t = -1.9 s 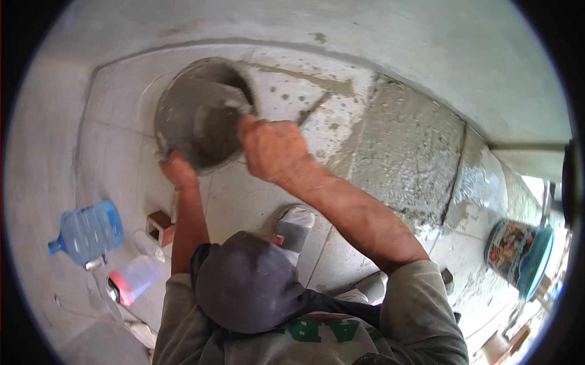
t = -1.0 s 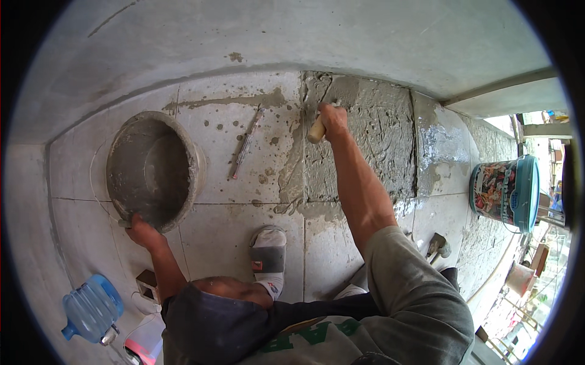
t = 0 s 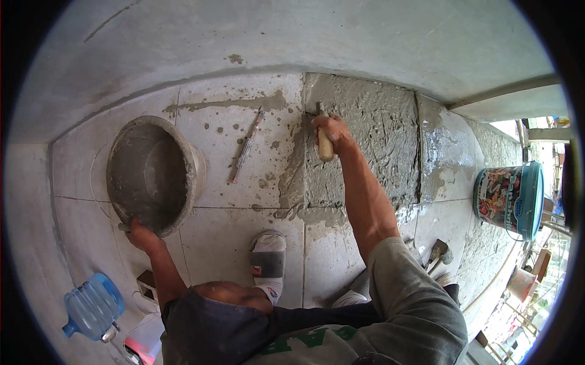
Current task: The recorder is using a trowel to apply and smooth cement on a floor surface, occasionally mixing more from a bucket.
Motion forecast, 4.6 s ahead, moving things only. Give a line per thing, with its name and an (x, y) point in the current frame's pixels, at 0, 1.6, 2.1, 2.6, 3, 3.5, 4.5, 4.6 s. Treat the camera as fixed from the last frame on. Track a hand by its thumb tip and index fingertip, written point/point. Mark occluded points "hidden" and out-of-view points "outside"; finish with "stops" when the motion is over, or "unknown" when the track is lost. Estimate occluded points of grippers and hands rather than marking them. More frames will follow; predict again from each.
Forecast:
cement trowel with wooden handle: (321, 107) (161, 170) (371, 129) (422, 126) (380, 141) (384, 117) (344, 90) (347, 89)
grey cement bucket: (155, 175) (149, 170) (151, 169) (136, 172) (140, 170) (144, 173) (152, 176) (154, 174)
left hand: (135, 218)/(132, 213) (130, 215)/(136, 208) (127, 211)/(129, 211) (119, 214)/(117, 217) (118, 215)/(120, 214) (122, 215)/(120, 218) (130, 213)/(134, 211) (131, 213)/(134, 211)
right hand: (314, 122)/(315, 123) (193, 201)/(191, 185) (360, 162)/(369, 156) (414, 146)/(416, 145) (382, 173)/(381, 169) (377, 144)/(376, 144) (370, 118)/(367, 113) (368, 117)/(365, 112)

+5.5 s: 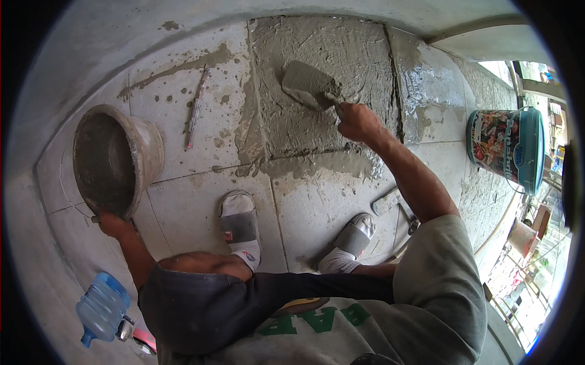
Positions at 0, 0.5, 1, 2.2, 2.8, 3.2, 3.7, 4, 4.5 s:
cement trowel with wooden handle: (321, 93) (371, 101) (407, 77) (413, 143) (418, 161) (398, 162) (396, 147) (413, 129) (369, 137)
left hand: (104, 207)/(107, 209) (106, 207)/(104, 206) (103, 210)/(99, 210) (117, 213)/(106, 208) (117, 215)/(105, 209) (119, 212)/(106, 207) (112, 209)/(103, 208) (103, 209)/(101, 208) (115, 216)/(106, 207)
right hand: (346, 120)/(344, 115) (372, 136)/(372, 134) (399, 108)/(403, 101) (416, 179)/(418, 171) (408, 189)/(410, 188) (391, 173)/(393, 178) (382, 177)/(388, 178) (396, 154)/(400, 155) (355, 165)/(359, 167)

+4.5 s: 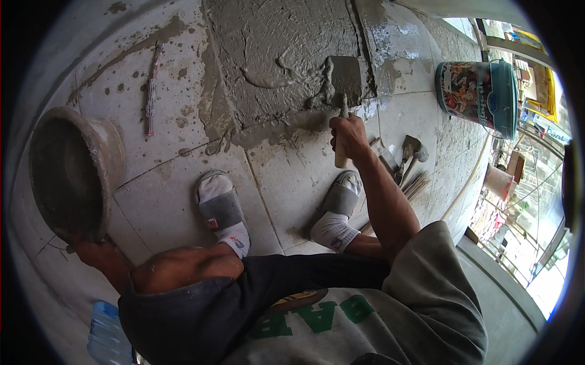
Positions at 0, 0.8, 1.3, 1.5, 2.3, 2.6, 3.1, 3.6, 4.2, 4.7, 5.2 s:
cement trowel with wooden handle: (345, 93) (294, 99) (265, 106) (263, 105) (257, 108) (253, 107) (252, 108) (249, 97) (149, 79) (76, 174) (262, 38)
left hand: (90, 235)/(79, 228) (79, 227)/(80, 222) (78, 230)/(81, 223) (78, 229)/(80, 222) (84, 231)/(82, 227) (78, 230)/(79, 223) (77, 228)/(77, 220) stops
right hand: (333, 123)/(337, 125) (285, 136)/(291, 136) (261, 143)/(266, 142) (261, 143)/(266, 142) (253, 146)/(257, 147) (252, 147)/(258, 144) (251, 146)/(257, 148) (251, 130)/(256, 132) (172, 138)/(175, 126) (117, 188)/(111, 172) (266, 72)/(272, 66)

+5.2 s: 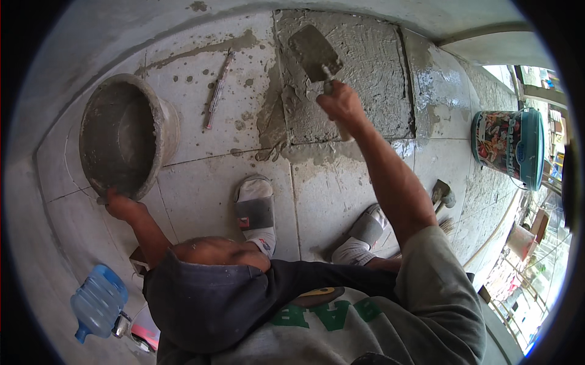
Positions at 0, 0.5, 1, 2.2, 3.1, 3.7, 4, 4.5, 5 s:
cement trowel with wooden handle: (323, 66) (325, 95) (326, 96) (331, 81) (332, 85) (319, 88) (324, 112) stops
right hand: (323, 97)/(328, 93) (352, 117)/(348, 113) (355, 120)/(352, 116) (354, 114)/(353, 111) (359, 115)/(356, 111) (348, 119)/(345, 114) (353, 134)/(353, 130) (353, 143)/(351, 136) (354, 142)/(352, 136)

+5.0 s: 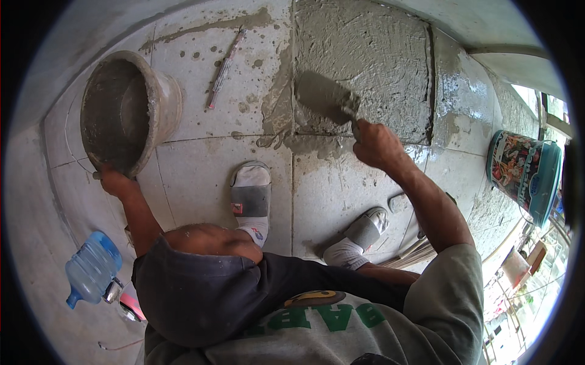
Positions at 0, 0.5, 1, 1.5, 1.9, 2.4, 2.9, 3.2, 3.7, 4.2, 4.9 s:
cement trowel with wooden handle: (338, 105) (338, 116) (338, 117) (337, 116) (290, 80) (141, 108) (344, 103) (355, 117) (353, 137) (264, 73) (385, 88)
left hand: (107, 161)/(111, 156) (106, 161)/(111, 156) (105, 160)/(110, 155) (105, 159)/(110, 154) (105, 161)/(109, 155) (108, 157)/(111, 149) (103, 159)/(110, 154) (101, 158)/(105, 157) (101, 162)/(107, 156) (103, 160)/(109, 154) (103, 161)/(100, 160)
right hand: (364, 141)/(363, 133) (372, 143)/(370, 136) (379, 132)/(373, 129) (380, 131)/(376, 127) (338, 122)/(339, 115) (200, 135)/(196, 116) (380, 124)/(377, 122) (392, 132)/(385, 131) (390, 149)/(389, 144) (303, 127)/(308, 116) (373, 115)/(377, 114)

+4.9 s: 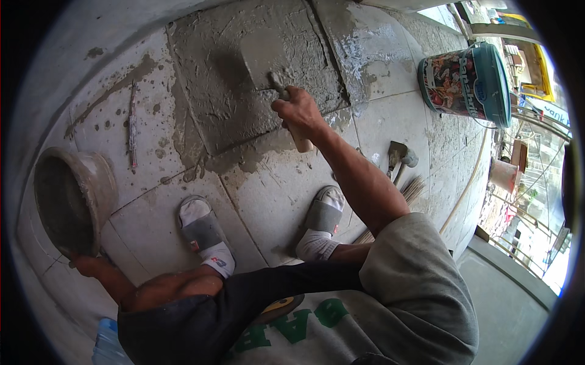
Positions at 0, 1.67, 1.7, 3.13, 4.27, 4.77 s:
cement trowel with wooden handle: (271, 76) (107, 145) (79, 178) (299, 38) (364, 115) (331, 40)
right hand: (270, 106)/(274, 103) (166, 165)/(172, 156) (130, 195)/(134, 184) (299, 49)/(301, 62) (350, 118)/(351, 123) (304, 40)/(304, 46)

